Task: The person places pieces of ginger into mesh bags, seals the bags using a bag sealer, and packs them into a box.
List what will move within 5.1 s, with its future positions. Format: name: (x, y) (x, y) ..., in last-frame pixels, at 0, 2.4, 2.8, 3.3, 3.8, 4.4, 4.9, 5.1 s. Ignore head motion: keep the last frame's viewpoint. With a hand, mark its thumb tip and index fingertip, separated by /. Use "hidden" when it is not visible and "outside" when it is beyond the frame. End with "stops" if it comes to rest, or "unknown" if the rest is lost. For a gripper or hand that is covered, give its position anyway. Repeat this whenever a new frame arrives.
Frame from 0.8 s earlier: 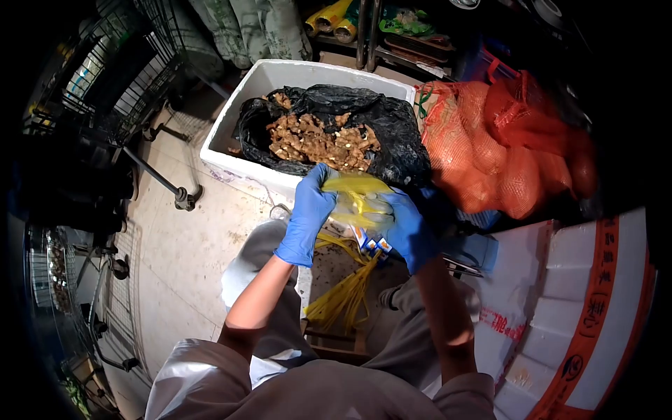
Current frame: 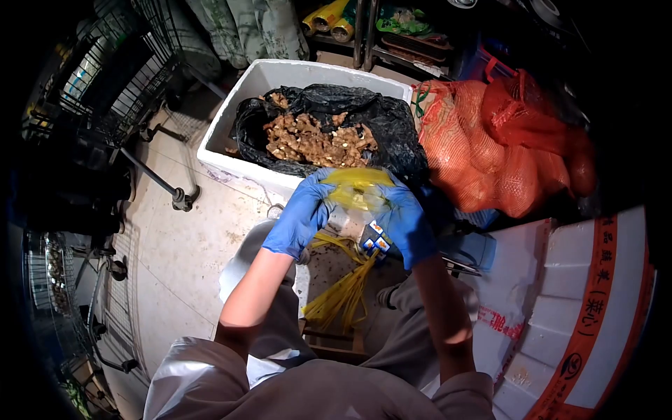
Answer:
yellow mesh bag: (355, 191) (333, 210) (288, 199) (224, 202) (209, 215) (227, 210) stops
left hand: (335, 184)/(340, 172) (338, 179)/(354, 175) (296, 151)/(303, 150) (229, 158)/(237, 153) (207, 193)/(216, 186) (221, 192)/(233, 187) stops
right hand: (382, 188)/(374, 174) (324, 241)/(316, 234) (306, 244)/(317, 221) (297, 249)/(292, 243) (302, 134)/(307, 131) (273, 134)/(280, 128) (271, 136)/(280, 130) (279, 124)/(289, 122)

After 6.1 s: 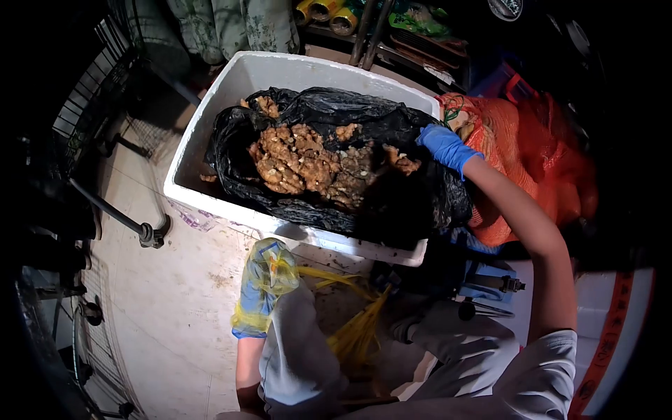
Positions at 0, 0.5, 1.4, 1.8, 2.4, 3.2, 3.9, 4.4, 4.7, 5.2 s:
yellow mesh bag: (265, 283) (268, 286) (326, 404) (287, 382) (257, 364) (266, 375) (249, 364) (252, 365) stops
long ginger piece with pale tip: (400, 161) (399, 155) (360, 252) (265, 260) (229, 258) (250, 237) (208, 240) (215, 236) (217, 232) (246, 234)
stubby ginger piece with pale bud: hidden hidden hidden hidden hidden (287, 343) (247, 293) (253, 292) (254, 286) (275, 295)
left hand: (255, 250)/(268, 237) (262, 254)/(275, 237) (369, 402)/(354, 308) (321, 341)/(284, 277) (269, 314)/(247, 258) (240, 326)/(254, 279) (217, 306)/(223, 267) (210, 305)/(223, 270) (246, 302)/(227, 265) (198, 313)/(245, 258)
right hand: (421, 145)/(420, 143) (404, 146)/(403, 139) (359, 281)/(354, 248) (414, 141)/(389, 142) (389, 141)/(390, 134) (293, 336)/(279, 303) (343, 182)/(349, 169) (367, 162)/(365, 155) (380, 147)/(382, 142) (453, 129)/(428, 124)

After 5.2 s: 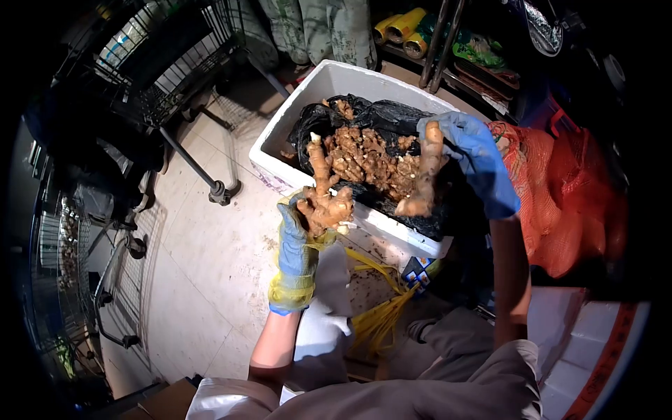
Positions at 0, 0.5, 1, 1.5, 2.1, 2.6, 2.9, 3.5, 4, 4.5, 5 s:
yellow mesh bag: (299, 255) (300, 266) (301, 271) (290, 263) (292, 259) (293, 259) (291, 263) (299, 260) (293, 267) stops
long ginger piece with pale tip: (320, 176) (328, 165) (322, 162) (295, 153) (301, 152) (311, 150) (310, 152) (323, 163) (310, 159) stops
stubby ginger piece with pale bud: (330, 211) (328, 207) (326, 204) (325, 201) (329, 203) (342, 199) (341, 197) (340, 202) (339, 206) (328, 201) (332, 199)
long curved ginger piece: (424, 171) (332, 209) (324, 215) (299, 201) (302, 202) (315, 203) (307, 214) (313, 219) (318, 223) (307, 216) (312, 216)
thick ginger piece: hidden hidden hidden hidden (416, 166) (404, 136) (313, 210) (330, 199) (296, 212) (283, 207) (289, 206)
left hand: (281, 203)/(316, 188) (291, 210)/(329, 195) (298, 215)/(319, 200) (280, 216)/(295, 197) (280, 217)/(294, 202) (288, 210)/(304, 191) (278, 212)/(301, 191) (327, 238)/(326, 188) (295, 231)/(301, 204) (307, 233)/(297, 211) (299, 226)/(300, 210)
right hand: (444, 126)/(432, 123) (348, 156)/(346, 148) (333, 165)/(341, 153) (414, 140)/(415, 141) (395, 172)/(396, 170) (413, 150)/(406, 133) (326, 211)/(337, 176) (329, 204)/(344, 186) (439, 137)/(432, 138) (418, 191)/(416, 193) (423, 187)/(425, 185)

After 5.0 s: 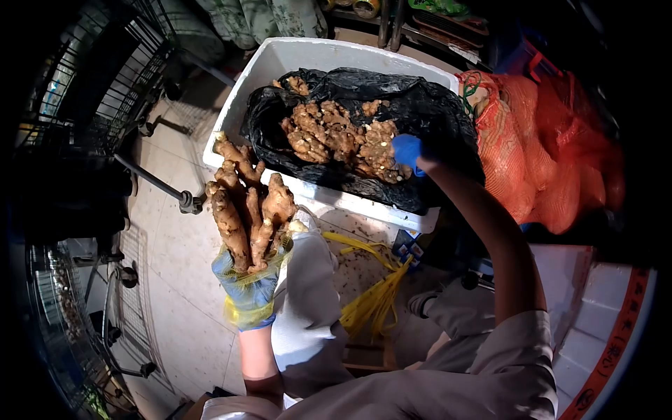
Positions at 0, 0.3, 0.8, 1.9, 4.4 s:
yellow mesh bag: (250, 289) (251, 290) (246, 302) (273, 332) (295, 379)
long ginger piece with pale tip: (237, 162) (239, 158) (227, 157) (253, 162) (335, 302)
thick ginger piece: (229, 224) (231, 223) (227, 223) (254, 237) (281, 351)
broad knobby ginger piece: hidden hidden (334, 201) (281, 288) (346, 373)
left hand: (243, 245)/(245, 223) (276, 241)/(252, 222) (216, 251)/(241, 204) (265, 286)/(282, 227) (323, 388)/(300, 321)
right hand: (396, 155)/(398, 153) (400, 155)/(398, 150) (383, 187)/(373, 121) (278, 281)/(269, 252) (401, 307)/(402, 281)

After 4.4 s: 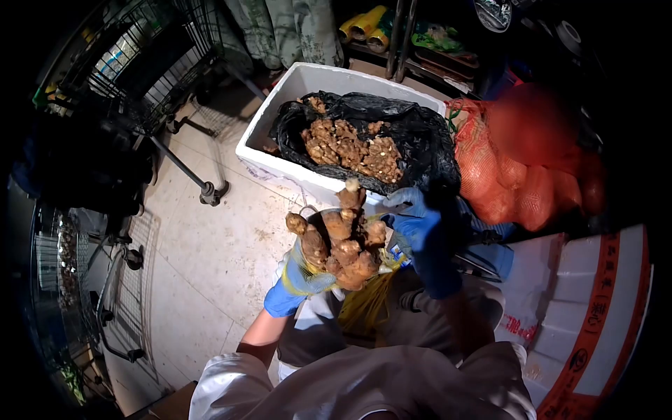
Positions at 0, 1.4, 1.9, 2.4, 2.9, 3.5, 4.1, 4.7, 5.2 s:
yellow mesh bag: (313, 275) (333, 255) (318, 243) (349, 232) (360, 245) (369, 249) (370, 248) (371, 243) (366, 254)
long ginger piece with pale tip: (350, 202) (318, 183) (281, 177) hidden hidden hidden hidden hidden hidden
thick ginger piece: (309, 241) (308, 210) (280, 207) hidden hidden hidden hidden hidden hidden
broad knobby ginger piece: (353, 265) (344, 232) (324, 223) hidden hidden hidden hidden hidden hidden
left hand: (335, 278)/(324, 220) (312, 246)/(316, 222) (301, 240)/(290, 223) (337, 276)/(317, 229) (331, 239)/(342, 229) (348, 244)/(350, 239) (335, 244)/(334, 239) (340, 245)/(334, 235) (334, 245)/(329, 241)
right hand: (389, 219)/(390, 202) (380, 246)/(367, 235) (367, 262)/(361, 251) (411, 214)/(415, 212) (379, 213)/(373, 209) (395, 222)/(389, 212) (416, 227)/(420, 216) (410, 225)/(404, 223) (403, 221)/(399, 214)

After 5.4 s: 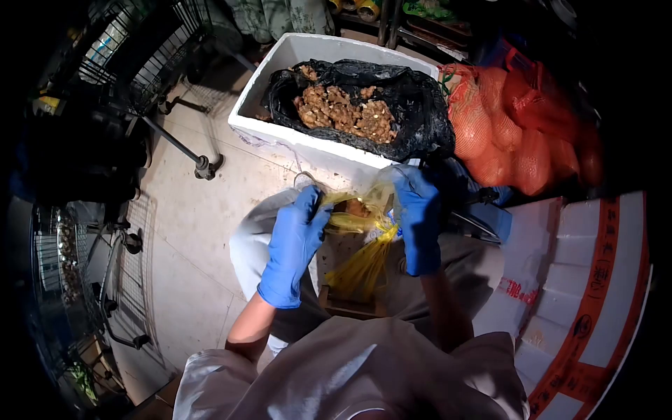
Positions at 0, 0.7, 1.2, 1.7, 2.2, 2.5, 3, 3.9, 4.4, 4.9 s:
yellow mesh bag: (357, 210) (389, 204) (451, 266) (484, 275) (425, 283) (417, 260) (446, 193) (445, 189) (443, 189) (430, 239)
blue bag sealer with metal lever: (479, 224) (479, 224) (479, 224) (479, 224) (479, 224) (479, 224) (479, 224) (464, 220) (473, 213) (496, 228)
left hand: (326, 207)/(319, 206) (376, 104)/(364, 104) (439, 276)/(432, 216) (500, 280)/(499, 260) (428, 273)/(429, 266) (419, 255)/(421, 246) (453, 198)/(454, 192) (448, 194)/(450, 189) (449, 195)/(453, 186) (433, 231)/(435, 227)
right hand: (395, 177)/(392, 171) (473, 113)/(460, 117) (501, 220)/(485, 220) (449, 201)/(427, 179) (471, 277)/(458, 267) (471, 285)/(462, 278) (473, 258)/(474, 249) (371, 198)/(372, 197) (399, 198)/(400, 191) (479, 259)/(479, 252)

